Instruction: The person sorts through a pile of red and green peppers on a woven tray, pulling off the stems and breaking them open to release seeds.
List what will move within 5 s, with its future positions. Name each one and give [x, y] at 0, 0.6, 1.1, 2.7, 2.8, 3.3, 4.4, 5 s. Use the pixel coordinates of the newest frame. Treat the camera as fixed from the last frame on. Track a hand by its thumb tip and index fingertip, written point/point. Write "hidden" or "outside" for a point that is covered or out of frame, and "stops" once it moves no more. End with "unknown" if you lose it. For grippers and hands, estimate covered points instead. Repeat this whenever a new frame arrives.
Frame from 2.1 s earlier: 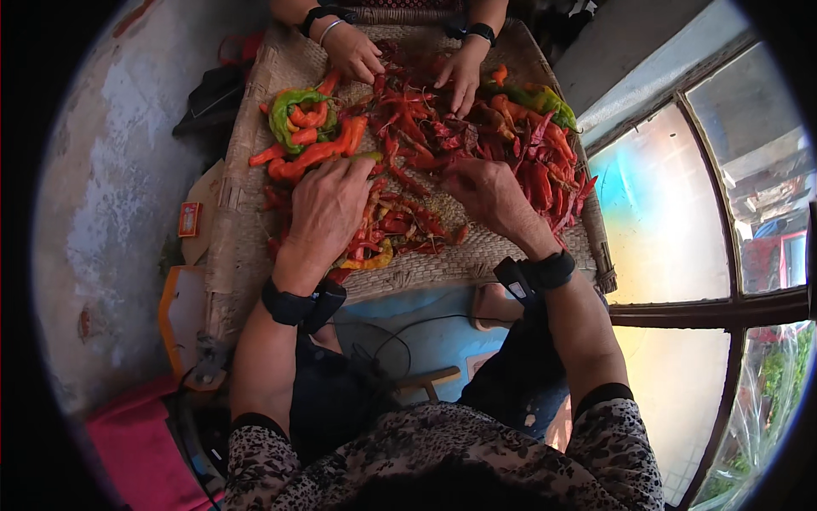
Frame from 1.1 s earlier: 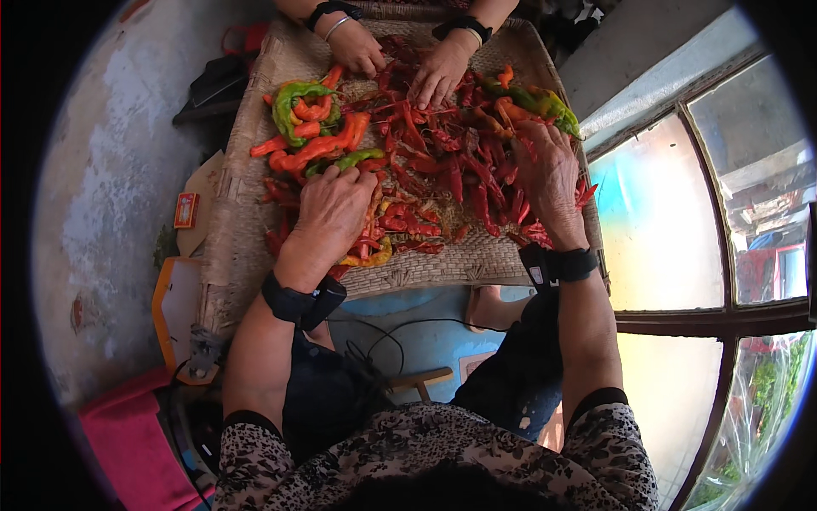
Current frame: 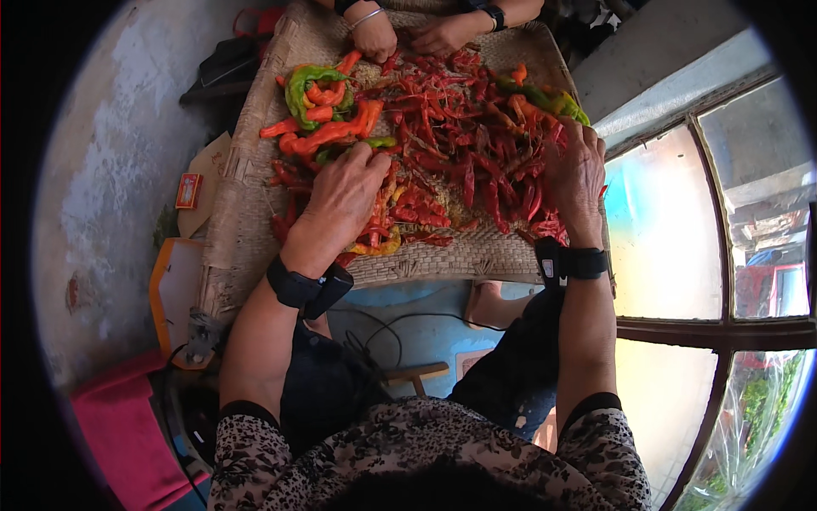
left hand: [370, 176]/[381, 157] [371, 182]/[391, 163] [373, 183]/[390, 164] [365, 182]/[397, 157] [370, 181]/[403, 158] [369, 178]/[398, 157] [377, 182]/[390, 171] [382, 183]/[397, 169]
right hand: [551, 132]/[560, 121] [480, 171]/[472, 135] [455, 176]/[451, 159] [540, 129]/[544, 111] [531, 131]/[540, 115] [442, 197]/[435, 181] [474, 173]/[470, 166] [439, 205]/[443, 189]

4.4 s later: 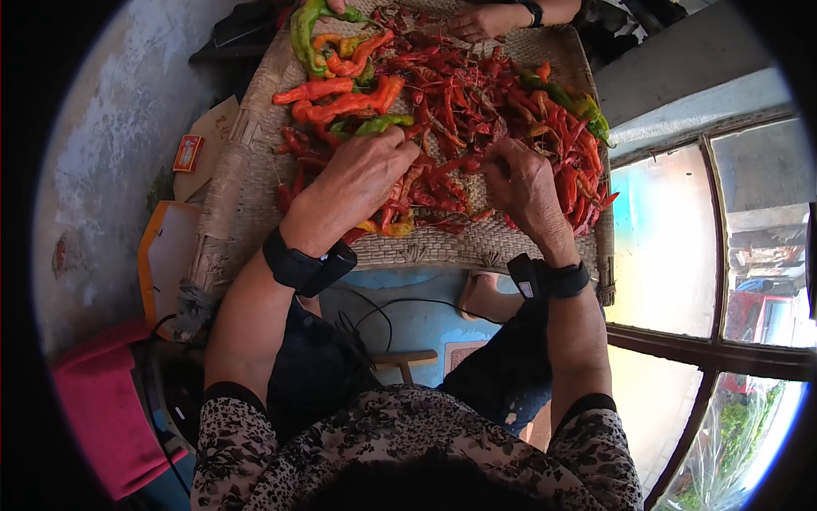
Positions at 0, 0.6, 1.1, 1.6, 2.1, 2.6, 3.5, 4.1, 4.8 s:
left hand: [390, 160]/[405, 150] [396, 162]/[413, 149] [392, 169]/[412, 154] [394, 167]/[415, 154] [393, 170]/[400, 164] [392, 154]/[398, 145] [389, 162]/[394, 156] [375, 168]/[390, 158] [396, 201]/[398, 171]
right hand: [490, 162]/[488, 154] [449, 191]/[455, 175] [432, 194]/[436, 173] [519, 150]/[515, 137] [466, 186]/[469, 169] [465, 185]/[467, 168] [438, 214]/[431, 182] [571, 143]/[575, 106] [425, 207]/[423, 180]

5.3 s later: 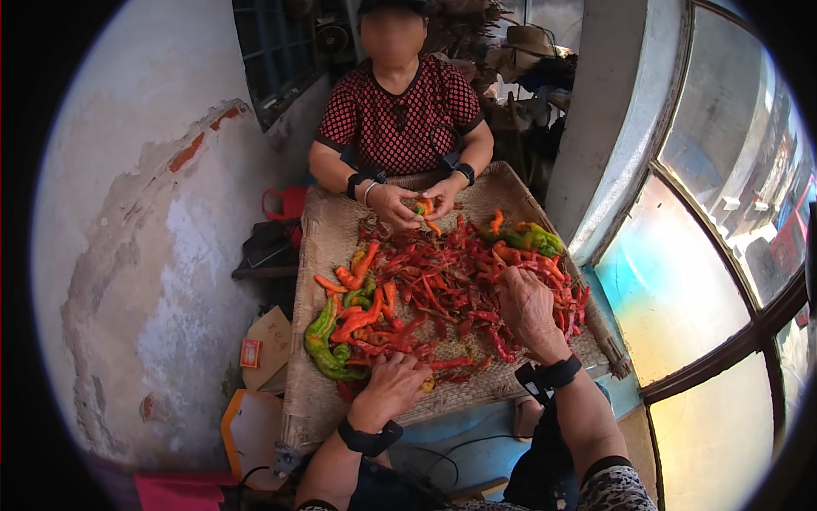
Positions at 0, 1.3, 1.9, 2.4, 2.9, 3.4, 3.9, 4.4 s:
left hand: [419, 393]/[426, 369] [416, 362]/[421, 349] [424, 359]/[433, 352] [417, 355]/[419, 351] [430, 358]/[428, 350] [390, 333]/[387, 324] [407, 358]/[411, 341] [420, 367]/[428, 359]
right hand: [503, 287]/[503, 275] [476, 320]/[478, 311] [451, 356]/[440, 341] [489, 297]/[488, 292] [446, 357]/[441, 334] [486, 298]/[493, 294] [443, 366]/[427, 345] [469, 342]/[466, 336]

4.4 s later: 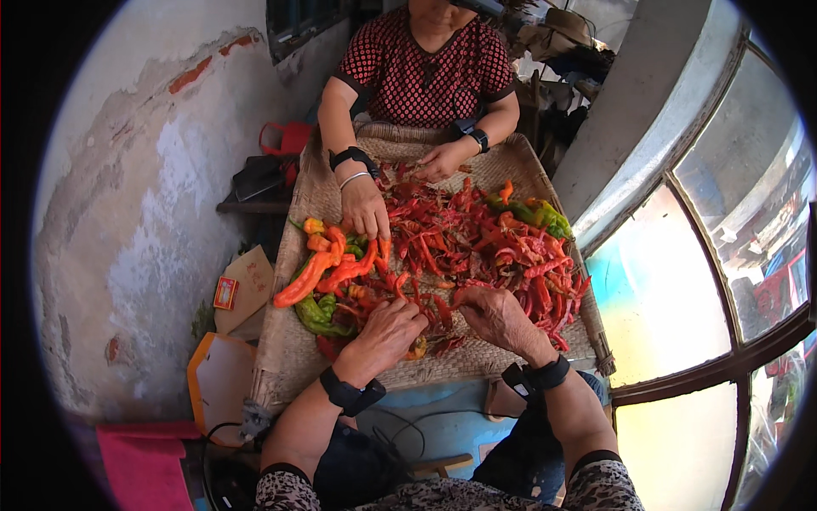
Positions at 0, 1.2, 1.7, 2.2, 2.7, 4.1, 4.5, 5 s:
curved yellow pepper: [417, 347] [417, 347] [417, 347] [417, 347] [417, 347] [434, 327] [426, 300] [537, 231]
plump red pepper: hidden hidden [420, 312] [420, 306] [459, 311] hidden hidden hidden
left hand: [407, 329]/[417, 322] [398, 316]/[398, 300] [408, 314]/[413, 302] [423, 302]/[420, 290] [437, 312]/[435, 289] [432, 335]/[432, 319] [432, 302]/[428, 288] [394, 329]/[394, 305]
right hand: [464, 311]/[462, 304] [500, 262]/[508, 229] [451, 307]/[439, 287] [496, 277]/[492, 251] [460, 308]/[460, 301] [533, 244]/[536, 226] [428, 317]/[428, 299] [526, 250]/[535, 223]

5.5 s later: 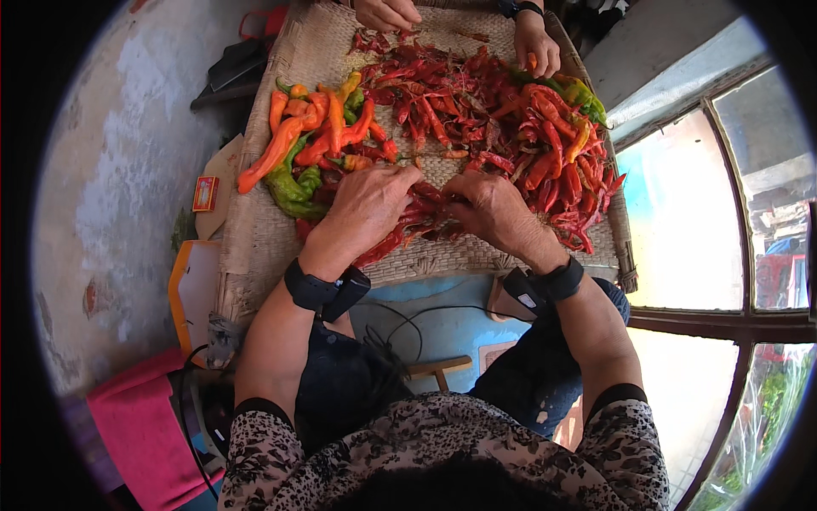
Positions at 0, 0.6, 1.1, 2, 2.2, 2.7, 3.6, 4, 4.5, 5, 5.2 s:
small pointed red pepper: hidden hidden hidden hidden hidden hidden [424, 170] [432, 174] [432, 199] hidden hidden
left hand: [404, 193]/[408, 181] [422, 185]/[424, 173] [382, 234]/[389, 199] [404, 192]/[406, 172] [408, 218]/[409, 203] [406, 209]/[405, 204] [414, 178]/[407, 167] [422, 181]/[417, 172] [418, 207]/[426, 186] [407, 214]/[415, 203] [403, 202]/[408, 194]
right hand: [450, 202]/[446, 187] [499, 166]/[504, 127] [552, 132]/[559, 124] [515, 152]/[517, 143] [590, 129]/[593, 119] [477, 221]/[480, 212] [462, 215]/[452, 199] [534, 172]/[522, 151] [463, 209]/[460, 202] [462, 215]/[450, 200] [494, 177]/[486, 161]

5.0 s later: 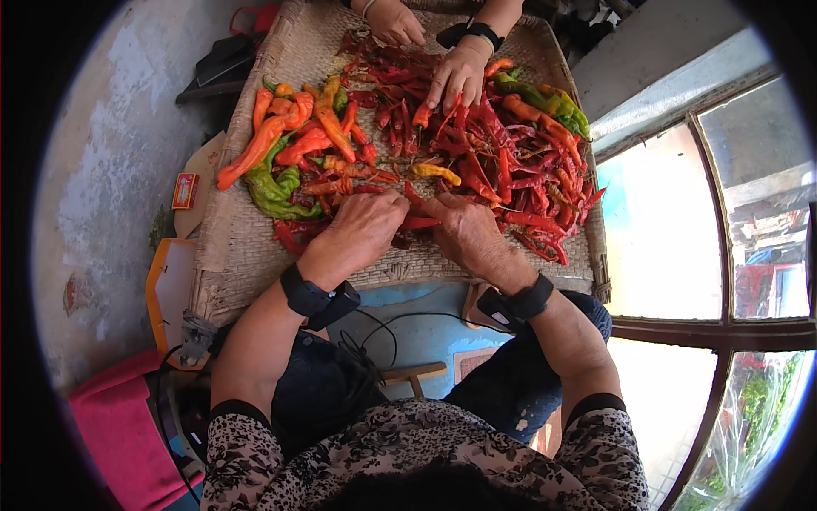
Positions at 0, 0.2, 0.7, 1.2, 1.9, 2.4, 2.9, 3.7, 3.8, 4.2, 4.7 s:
curved yellow pepper: [437, 172] [437, 172] [437, 172] [437, 172] [424, 180] [505, 128] [508, 137] hidden hidden hidden hidden
tapered bright red pepper: [420, 222] [407, 213] [391, 192] hidden hidden hidden hidden hidden hidden hidden hidden
thin wrinkled red pepper: hidden hidden hidden hidden hidden hidden hidden hidden hidden [420, 226] [406, 208]
left hand: [386, 218]/[395, 208] [384, 206]/[389, 199] [424, 198]/[421, 193] [363, 198]/[374, 176] [382, 212]/[386, 204] [383, 216]/[390, 207] [377, 210]/[379, 205] [383, 230]/[406, 218] [385, 233]/[406, 221] [393, 226]/[396, 218] [364, 187]/[378, 171]
right hand: [442, 222]/[431, 206] [475, 185]/[468, 169] [422, 212]/[421, 174] [510, 156]/[514, 128] [441, 210]/[426, 177] [502, 150]/[506, 115] [439, 207]/[430, 190] [463, 238]/[449, 227] [464, 233]/[452, 221] [482, 176]/[489, 154] [449, 212]/[448, 203]

